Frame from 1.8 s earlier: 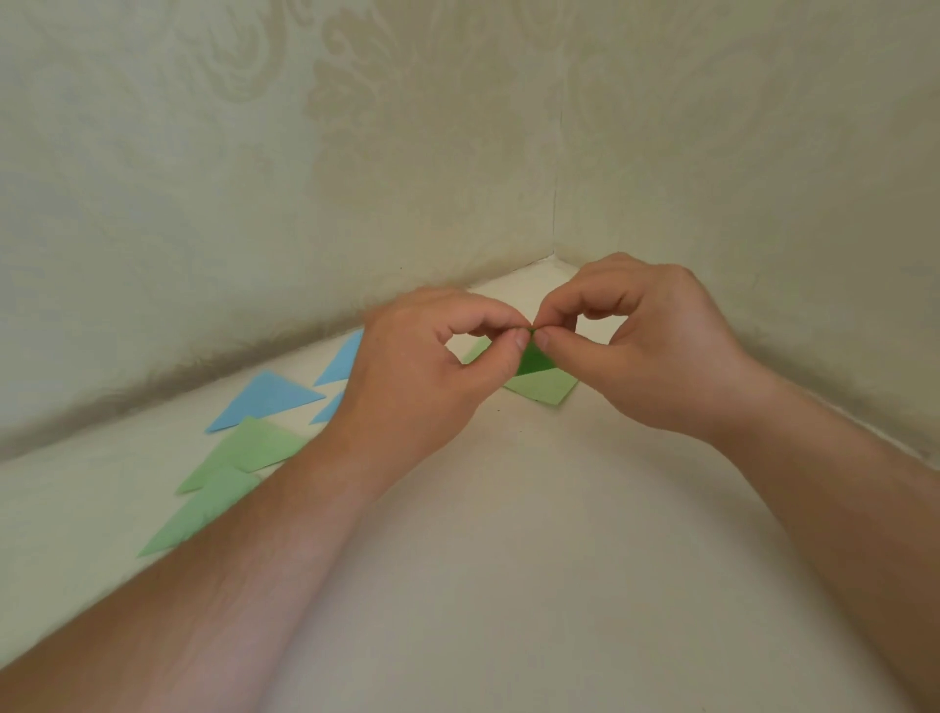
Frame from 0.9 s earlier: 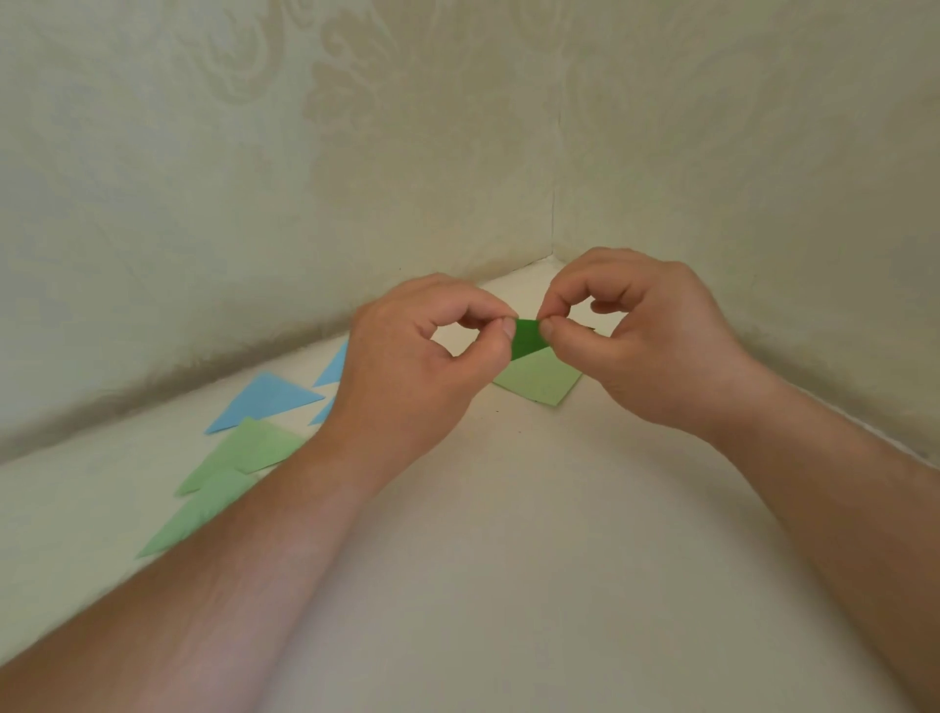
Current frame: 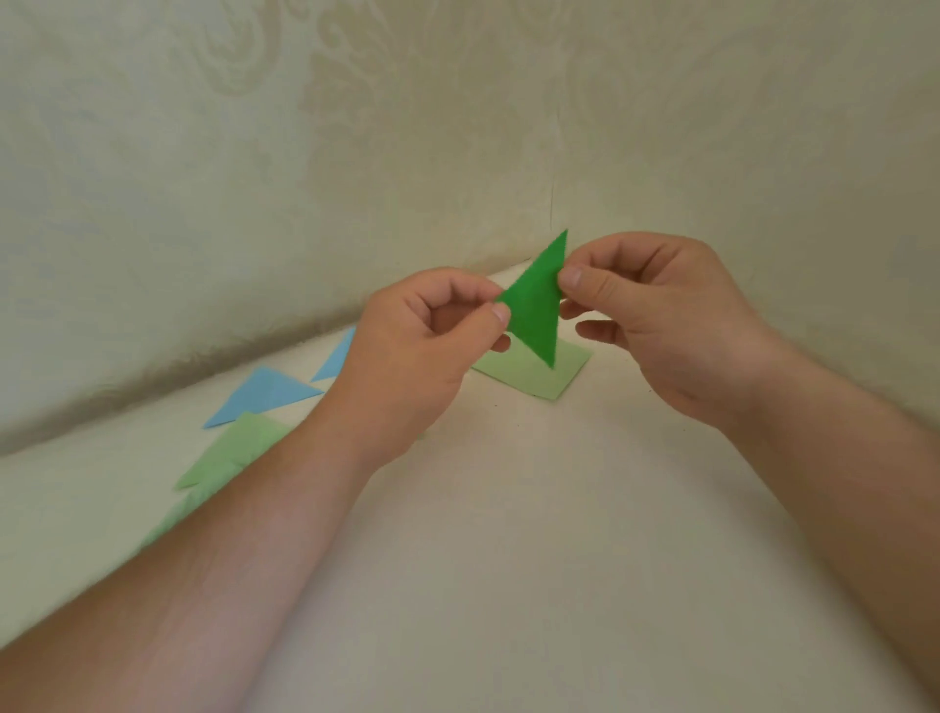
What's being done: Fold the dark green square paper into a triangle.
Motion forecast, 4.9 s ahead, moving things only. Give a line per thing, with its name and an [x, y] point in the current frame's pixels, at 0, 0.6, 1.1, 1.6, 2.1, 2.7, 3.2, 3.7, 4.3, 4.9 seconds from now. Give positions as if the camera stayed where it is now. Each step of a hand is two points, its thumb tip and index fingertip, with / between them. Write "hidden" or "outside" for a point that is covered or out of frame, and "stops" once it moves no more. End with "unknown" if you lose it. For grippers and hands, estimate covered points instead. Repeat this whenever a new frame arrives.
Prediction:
dark green paper triangle: [536, 300] [542, 336] [527, 342] [526, 350] [520, 358] [525, 352] [543, 349] [526, 343] [575, 355] [563, 337]
left hand: [498, 316]/[503, 311] [523, 331]/[523, 326] [512, 314]/[516, 315] [511, 337]/[512, 349] [514, 357]/[515, 358] [518, 346]/[528, 350] [482, 329]/[493, 332] [463, 322]/[470, 332] [446, 312]/[459, 314] [512, 332]/[527, 327]
right hand: [555, 278]/[560, 288] [529, 304]/[533, 304] [546, 325]/[544, 333] [537, 340]/[537, 347] [547, 354]/[548, 358] [541, 341]/[532, 337] [567, 335]/[575, 346] [593, 324]/[595, 333] [559, 325]/[565, 344] [565, 274]/[557, 290]

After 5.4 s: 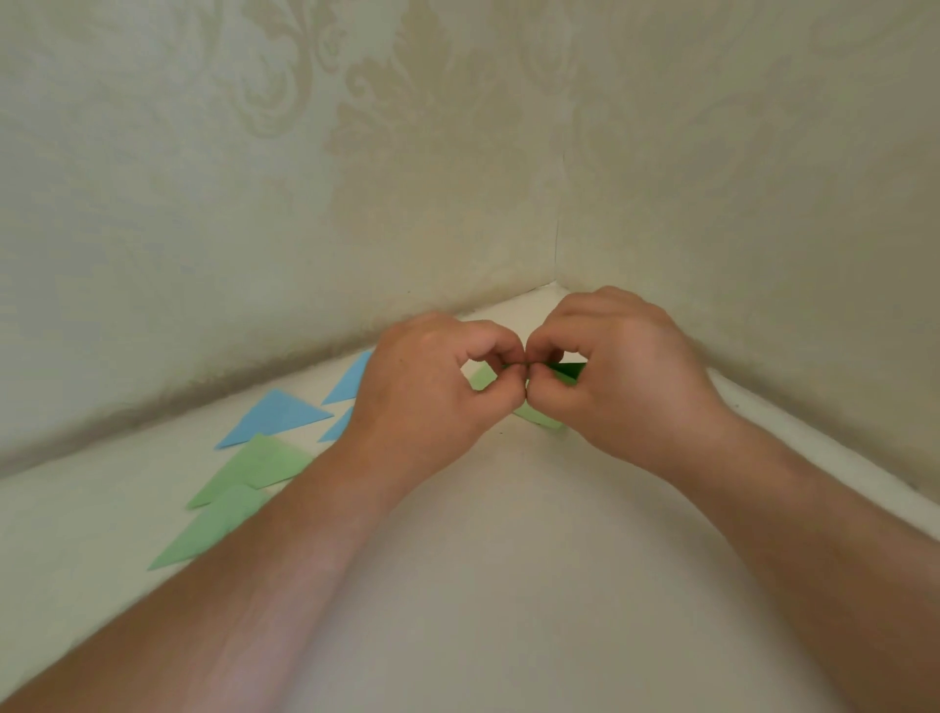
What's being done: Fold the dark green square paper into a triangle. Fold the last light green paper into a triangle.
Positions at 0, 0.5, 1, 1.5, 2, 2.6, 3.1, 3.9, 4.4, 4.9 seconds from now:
dark green paper triangle: [568, 370] [529, 360] [541, 333] [541, 342] [540, 330] [504, 372] [167, 504] [45, 559] [170, 440] [177, 441]
left hand: [521, 366]/[524, 367] [489, 348]/[488, 353] [492, 331]/[491, 338] [517, 353]/[500, 326] [514, 340]/[518, 344] [484, 402]/[484, 389] [98, 536]/[99, 525] outside/[56, 570] [146, 493]/[170, 463] [152, 477]/[169, 457]
right hand: [536, 361]/[532, 370] [579, 341]/[575, 353] [547, 342]/[540, 326] [555, 331]/[549, 347] [589, 264]/[546, 293] [494, 339]/[499, 362] [187, 511]/[163, 477] outside/[61, 576] [134, 505]/[207, 465] [502, 371]/[496, 348]

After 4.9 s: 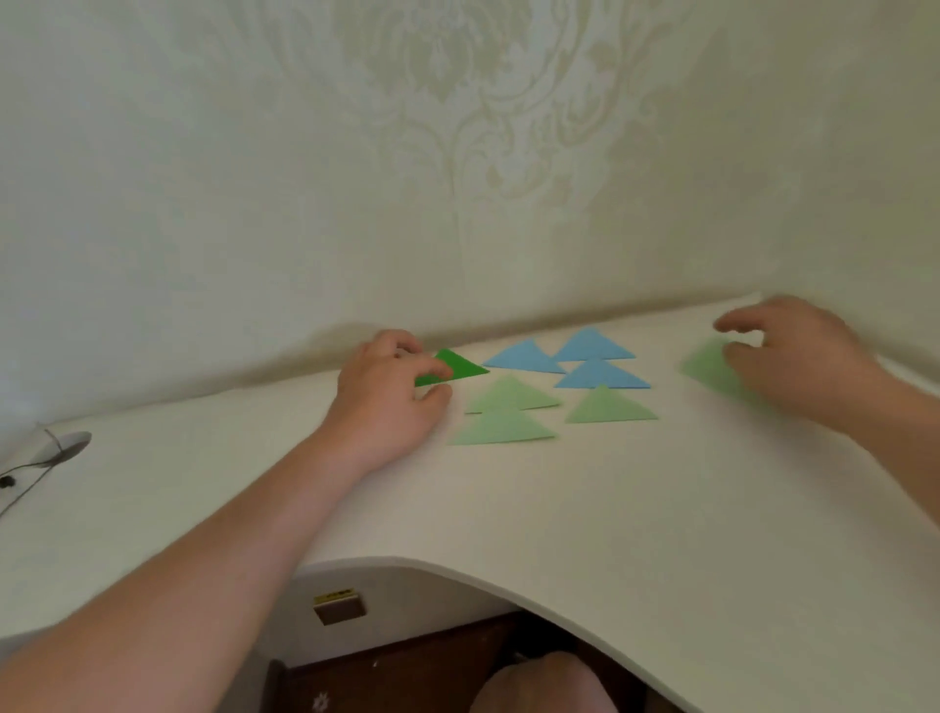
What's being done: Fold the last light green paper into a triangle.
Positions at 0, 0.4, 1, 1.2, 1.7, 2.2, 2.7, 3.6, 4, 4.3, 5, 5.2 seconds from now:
light green paper sheet: [712, 368] [727, 376] [771, 362] [761, 332] [740, 318] [755, 336] [765, 329] [779, 323] [802, 317] [812, 332] [815, 359] [816, 365]
left hand: [445, 385]/[452, 374] [709, 383]/[692, 354] [757, 351]/[751, 311] [756, 299]/[752, 288] [742, 297]/[744, 295] [749, 291]/[778, 306] [749, 296]/[775, 320] [754, 306]/[774, 316] [784, 334]/[784, 299] [790, 341]/[788, 314] [787, 338]/[795, 325] [793, 342]/[801, 329]
right hand: [729, 356]/[718, 337] [738, 391]/[754, 370] [791, 376]/[782, 332] [791, 355]/[791, 336] [786, 334]/[808, 352] [776, 367]/[760, 337] [774, 355]/[755, 350] [783, 321]/[794, 342] [796, 307]/[808, 323] [802, 322]/[824, 266] [807, 318]/[810, 311] [806, 331]/[807, 329]

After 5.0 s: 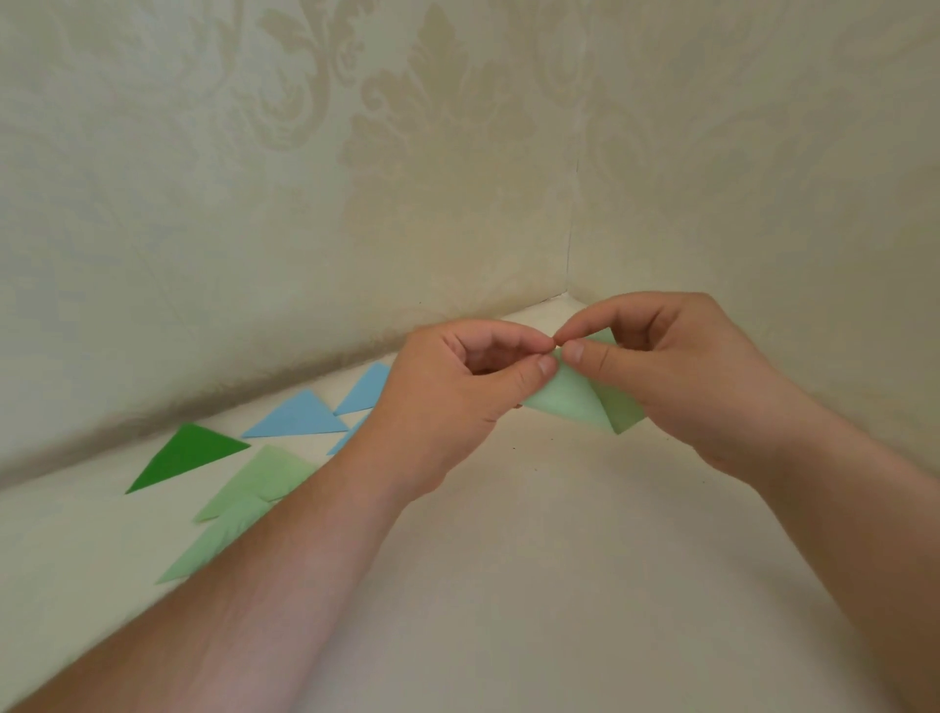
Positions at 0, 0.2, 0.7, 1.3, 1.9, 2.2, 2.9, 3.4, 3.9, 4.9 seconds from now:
light green paper sheet: [580, 388] [583, 395] [579, 395] [582, 373] [561, 378] [571, 378] [571, 359] [565, 356] [567, 370] [567, 375]
left hand: [549, 368]/[552, 353] [554, 374]/[557, 359] [553, 377]/[545, 343] [527, 353]/[514, 296] [553, 354]/[562, 350] [553, 359]/[559, 390] [574, 396]/[569, 384] [567, 395]/[570, 371] [528, 340]/[542, 337] [493, 312]/[526, 344]
right hand: [561, 345]/[559, 338] [564, 359]/[561, 358] [572, 355]/[575, 367] [587, 333]/[586, 342] [565, 344]/[561, 358] [573, 336]/[573, 350] [587, 323]/[583, 337] [598, 294]/[560, 328] [562, 352]/[567, 344] [561, 346]/[566, 353]

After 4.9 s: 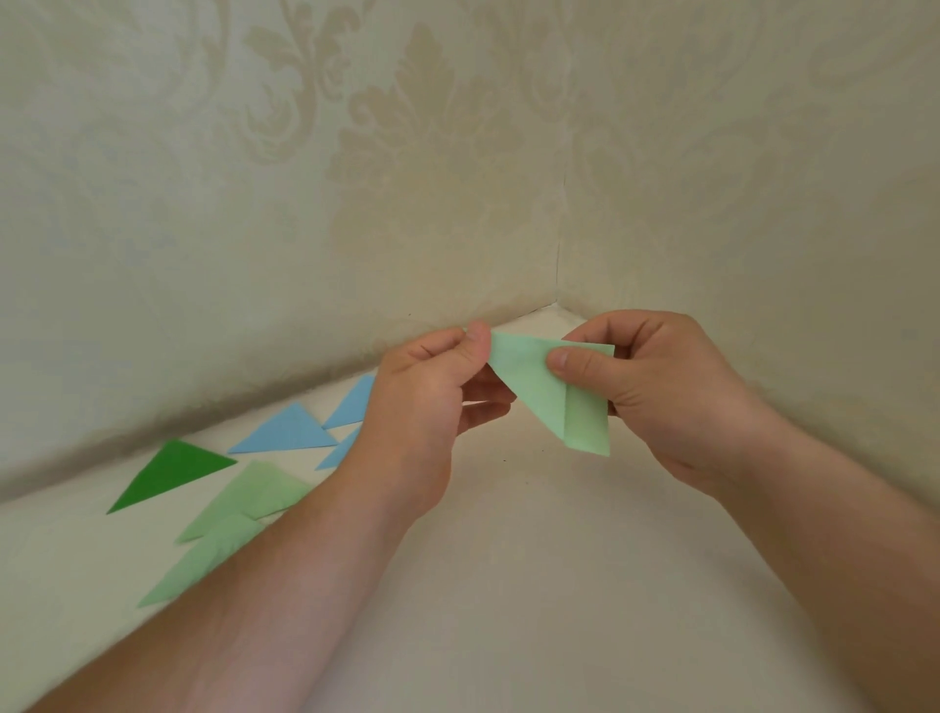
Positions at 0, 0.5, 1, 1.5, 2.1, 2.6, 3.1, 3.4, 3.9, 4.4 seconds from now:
light green paper sheet: [555, 387] [563, 377] [569, 369] [570, 361] [552, 392] [522, 333] [534, 334] [534, 322] stops
left hand: [481, 324]/[514, 356] [541, 364]/[548, 367] [566, 394]/[572, 389] [567, 403]/[565, 387] [533, 390]/[529, 322] [514, 363]/[513, 338] [504, 342]/[515, 333] [508, 344]/[514, 332] [509, 336]/[502, 334] [514, 342]/[489, 328]
right hand: [549, 358]/[554, 364] [557, 346]/[564, 354] [564, 337]/[572, 346] [572, 330]/[575, 336] [545, 384]/[542, 386] [561, 347]/[552, 333] [565, 336]/[563, 328] [569, 347]/[567, 323] [567, 323]/[578, 328] [567, 324]/[600, 320]

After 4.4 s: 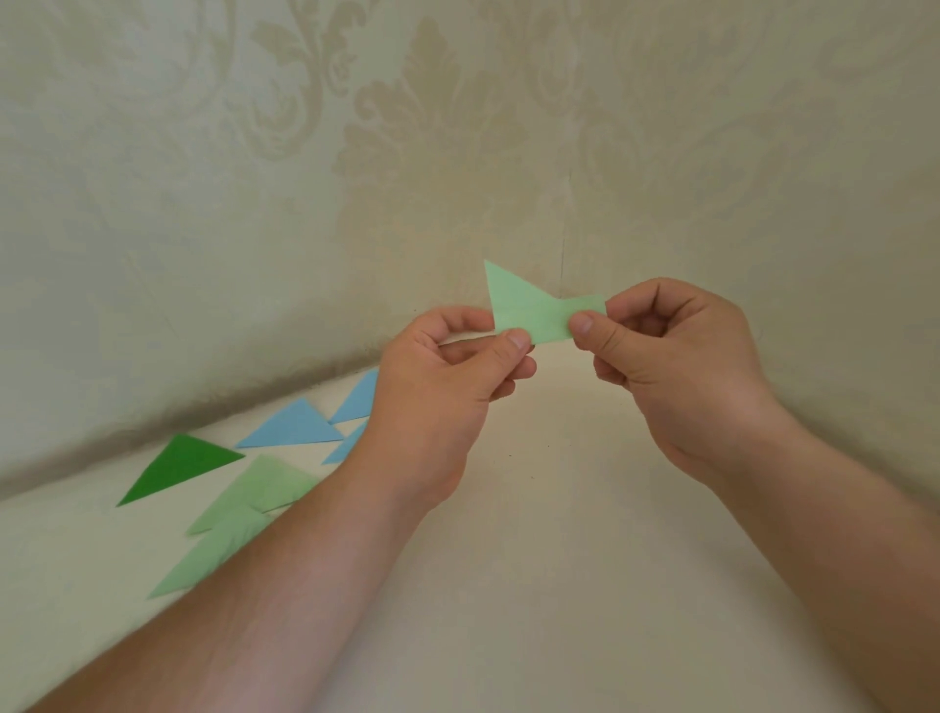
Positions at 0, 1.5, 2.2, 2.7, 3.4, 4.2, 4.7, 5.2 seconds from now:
light green paper sheet: [538, 313] [560, 346] [531, 333] [516, 326] [525, 326] [557, 307] [544, 311] [542, 307]
left hand: [521, 337]/[495, 323] [557, 363]/[558, 343] [520, 357]/[509, 321] [501, 335]/[470, 290] [505, 361]/[506, 305] [520, 343]/[531, 314] [534, 374]/[533, 330] [533, 374]/[531, 332]
right hand: [574, 319]/[606, 315] [532, 380]/[547, 338] [552, 354]/[564, 356] [557, 387]/[525, 311] [552, 395]/[535, 362] [555, 348]/[571, 339] [561, 341]/[579, 283] [536, 373]/[531, 374]

